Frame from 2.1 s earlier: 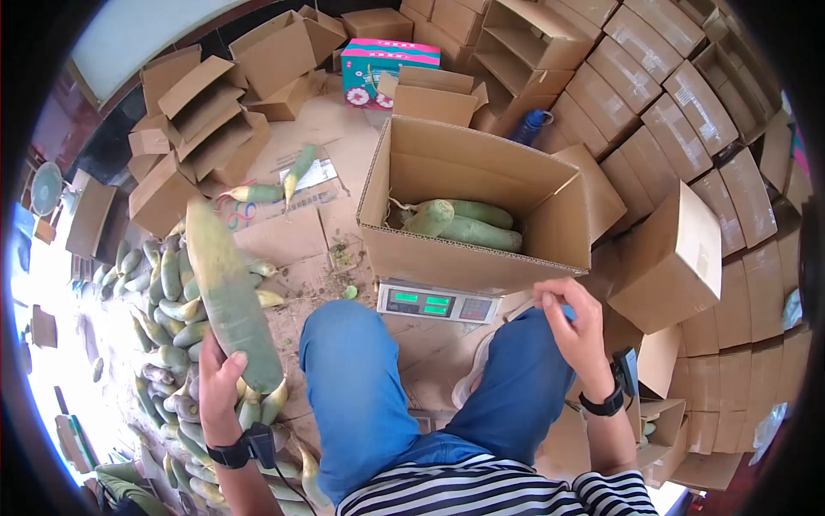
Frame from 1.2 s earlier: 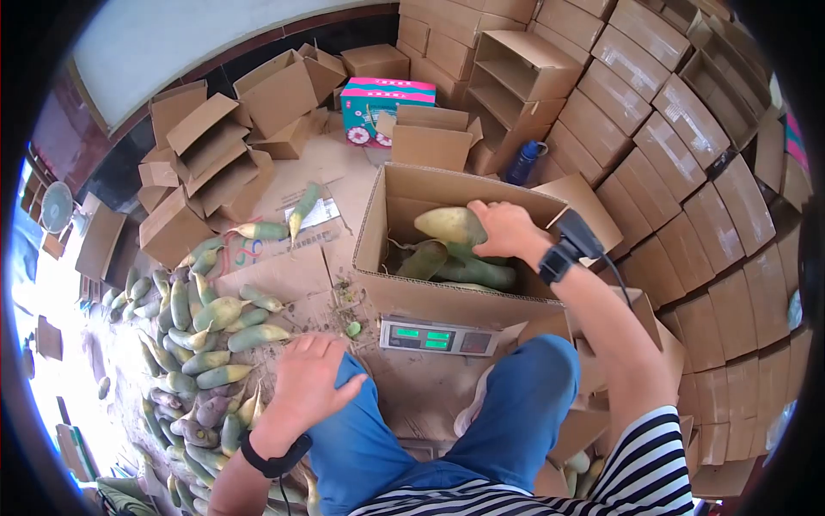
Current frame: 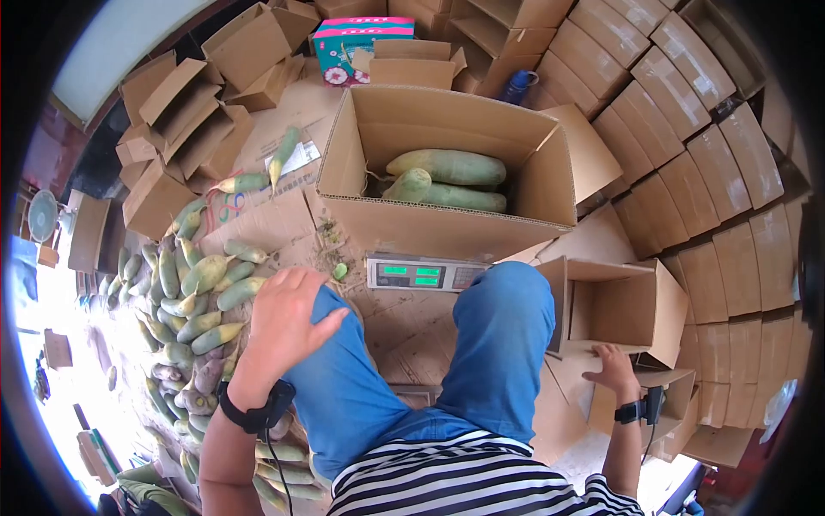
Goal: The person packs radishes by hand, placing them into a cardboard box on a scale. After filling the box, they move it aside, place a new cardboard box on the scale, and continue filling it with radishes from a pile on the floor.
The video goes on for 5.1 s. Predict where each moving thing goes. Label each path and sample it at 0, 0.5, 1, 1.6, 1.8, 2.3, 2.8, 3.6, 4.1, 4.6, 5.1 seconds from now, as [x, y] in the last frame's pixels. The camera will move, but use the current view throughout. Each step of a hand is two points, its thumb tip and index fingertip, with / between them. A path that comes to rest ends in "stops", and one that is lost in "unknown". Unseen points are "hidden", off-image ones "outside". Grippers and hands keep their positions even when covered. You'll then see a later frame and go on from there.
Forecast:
green radish with long root: [407, 187] [407, 187] [407, 187] [407, 187] [407, 187] [407, 187] [554, 86] [461, 142] [283, 228] [436, 169] [408, 202]
empty cardboard box: [616, 310] [612, 294] [694, 156] [573, 91] stops
left hand: [341, 313]/[324, 282] [343, 314]/[326, 283] [353, 307]/[339, 277] [353, 303]/[336, 275] [354, 306]/[336, 276] [327, 315]/[308, 284] [338, 312]/[320, 282] [345, 314]/[322, 262] [204, 264]/[240, 219] [346, 309]/[326, 270] [337, 309]/[319, 269]
right hand: [590, 368]/[596, 346] [617, 348]/[626, 343] [657, 206]/[661, 188] [580, 150]/[579, 149] [472, 187]/[465, 169] [421, 192]/[414, 170] [668, 142]/[635, 122] [612, 193]/[564, 168] [353, 231]/[347, 185] [465, 165]/[472, 139] [521, 170]/[515, 151]

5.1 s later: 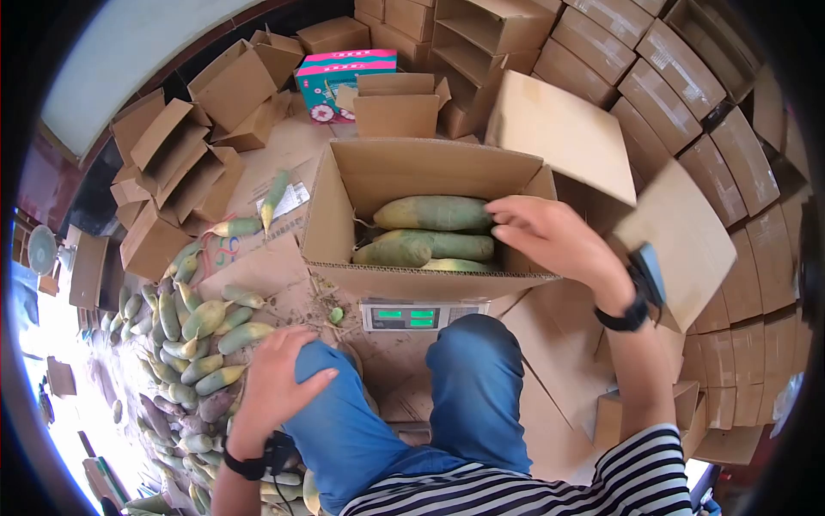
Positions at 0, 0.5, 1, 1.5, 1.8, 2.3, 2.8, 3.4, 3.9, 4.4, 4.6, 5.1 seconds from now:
large green radish with yellow tip: [433, 214] [433, 214] [433, 214] [433, 214] [433, 214] [433, 214] [433, 214] [527, 264] [618, 421] [603, 477] [643, 468] hidden
green radish with long root: [393, 253] [393, 253] [393, 253] [393, 253] [393, 253] [393, 253] [393, 253] [482, 300] [584, 433] [567, 489] [620, 479] hidden
open cardboard box of radishes: [432, 219] [432, 219] [437, 219] [437, 220] [439, 217] [434, 221] [435, 217] [523, 281] [614, 441] [576, 487] [577, 460] [577, 460]
empty cardboard box: [673, 243] [673, 243] [583, 378] [669, 237] [630, 203] [608, 174] [602, 189] stops
left hand: [329, 374]/[309, 337] [321, 221]/[303, 219] [315, 225]/[303, 221] [318, 224]/[309, 216] [318, 225]/[308, 215] [318, 226]/[307, 221] [320, 216]/[313, 208] [418, 249]/[406, 238] [579, 403]/[580, 398] [607, 465]/[604, 455] [595, 421]/[593, 401] [321, 375]/[296, 346]
right hand: [501, 233]/[496, 210] [611, 287]/[617, 274] [610, 365]/[617, 360] [676, 299]/[672, 296] [613, 250]/[608, 250] [584, 217]/[562, 222] [535, 211]/[541, 218] [634, 321]/[634, 316] [646, 484]/[647, 488] outside [676, 423]/[675, 419] [650, 356]/[643, 357]

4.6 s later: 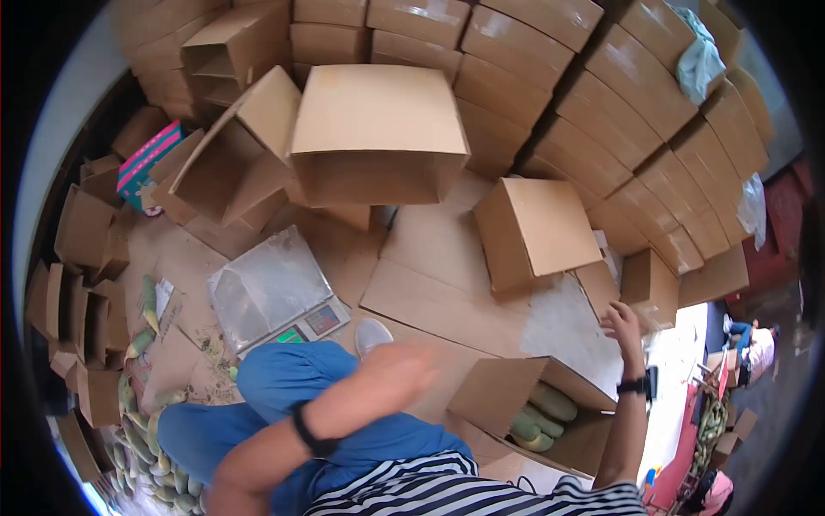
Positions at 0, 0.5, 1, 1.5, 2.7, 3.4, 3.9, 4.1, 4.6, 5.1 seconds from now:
open cardboard box: [535, 232] [516, 224] [537, 256] outside [189, 296] [206, 294] [206, 294] [217, 283] [227, 265] [222, 269]
left hand: [438, 377]/[430, 355] [183, 428]/[161, 413] [183, 423]/[163, 414] [180, 431]/[161, 421] [176, 441]/[160, 431] [177, 445]/[161, 436] [178, 441]/[161, 431] [181, 442]/[162, 431] [184, 435]/[165, 423] [184, 430]/[167, 421]
right hand: [610, 308]/[609, 303] [544, 252]/[537, 258] [600, 244]/[585, 243] [615, 173]/[605, 158] [225, 309]/[209, 287] [283, 376]/[294, 355] [259, 285]/[277, 260] [279, 241]/[297, 226] [279, 232]/[292, 220] [235, 234]/[235, 211]

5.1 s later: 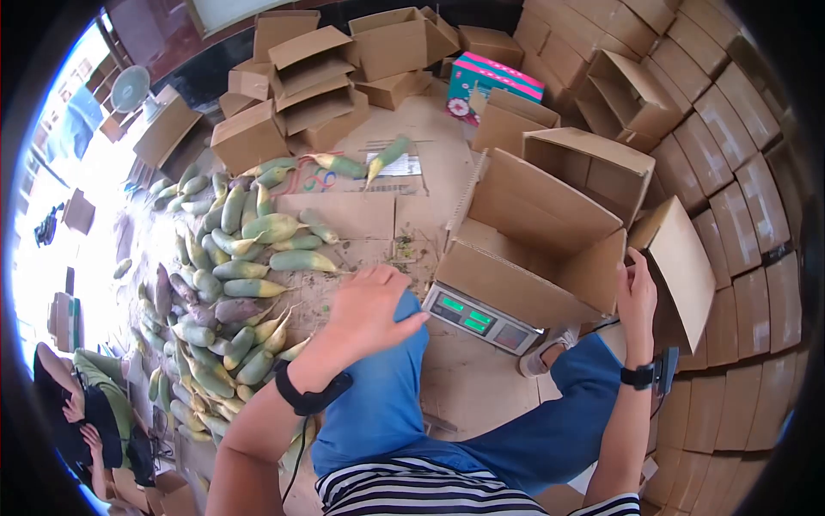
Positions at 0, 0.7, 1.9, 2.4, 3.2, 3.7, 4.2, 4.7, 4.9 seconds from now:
green radish: hidden hidden hidden [273, 331] [521, 225] [499, 275] [506, 275] stops
left hand: [421, 316]/[403, 286] [381, 303]/[391, 290] [267, 363]/[267, 361] [262, 347]/[244, 318] [434, 325]/[428, 273] [426, 323]/[419, 282] [425, 323]/[417, 285] [324, 310]/[323, 297] [282, 371]/[273, 365]
right hand: [620, 268]/[628, 254] [488, 343]/[492, 331] [476, 340]/[482, 330] [469, 330]/[476, 321] [541, 255]/[555, 215] [516, 293]/[518, 266] [519, 302]/[526, 273] [526, 310]/[533, 302] [517, 313]/[519, 287]

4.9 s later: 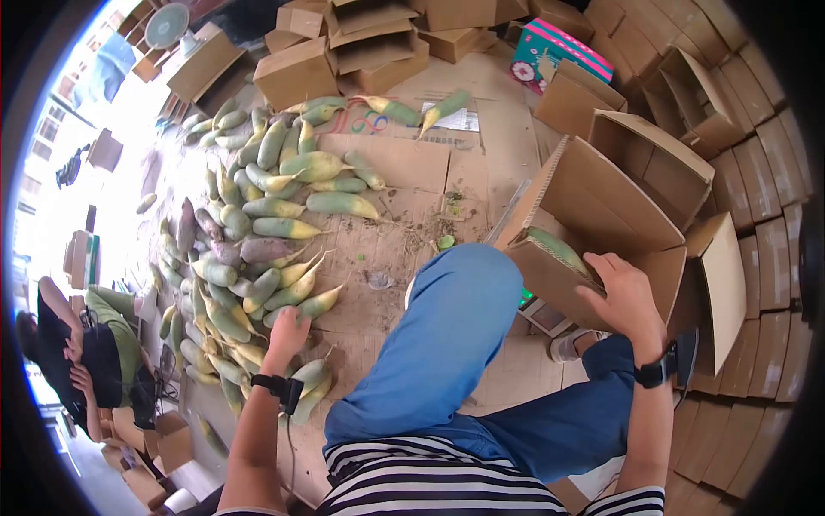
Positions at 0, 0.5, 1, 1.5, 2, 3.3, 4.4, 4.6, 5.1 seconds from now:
plump green radish: [307, 378] [311, 374] [324, 322] [555, 260] [589, 243] [573, 234] stops
green and yellow radish with long root: [293, 292] [293, 292] [293, 292] [293, 292] [293, 292] [293, 292] [287, 303] [298, 279] [653, 164]
left hand: [307, 321]/[298, 313] [316, 382]/[308, 365] [335, 340]/[320, 305] [570, 337]/[527, 167] [499, 310]/[507, 248] [416, 284]/[421, 262] [286, 288]/[285, 299] [277, 260]/[274, 276] [586, 371]/[576, 171]
right hand: [582, 296]/[588, 268] [448, 324]/[437, 287] [425, 311]/[418, 277] [549, 263]/[616, 166] [595, 270]/[612, 244] [415, 296]/[409, 267] [413, 290]/[401, 266] [414, 291]/[406, 266] [604, 193]/[644, 139]

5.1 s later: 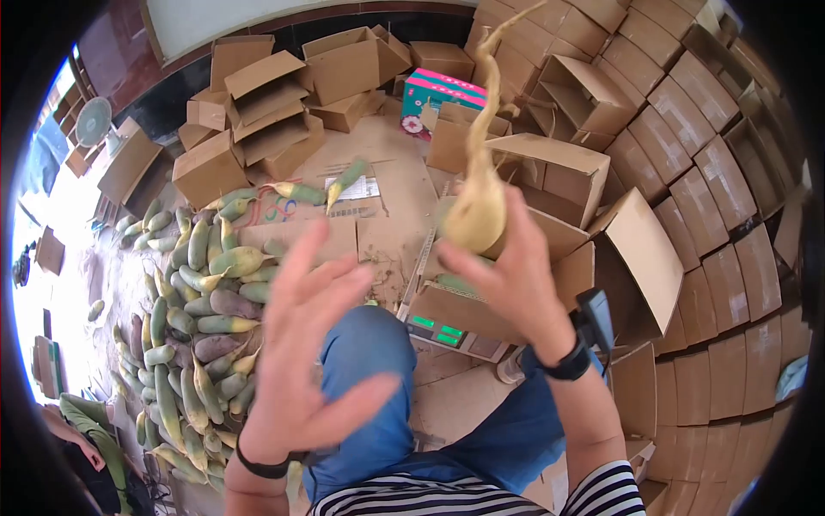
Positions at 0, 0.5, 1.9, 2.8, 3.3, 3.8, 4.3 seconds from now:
green and yellow radish with long root: [477, 213] [494, 295] hidden hidden hidden hidden hidden
thick green radish: [192, 400] [192, 400] [190, 399] [232, 365] [417, 275] [489, 286] hidden
left hand: [371, 400]/[337, 286] [406, 365]/[396, 315] [209, 416]/[190, 416] [228, 383]/[244, 385] [396, 371]/[353, 292] [357, 393]/[322, 333] [253, 426]/[222, 409]
right hand: [444, 250]/[476, 188] [492, 265]/[495, 252] [345, 379]/[325, 359] [346, 377]/[324, 358] [403, 296]/[419, 241] [500, 292]/[497, 271] [422, 313]/[403, 293]

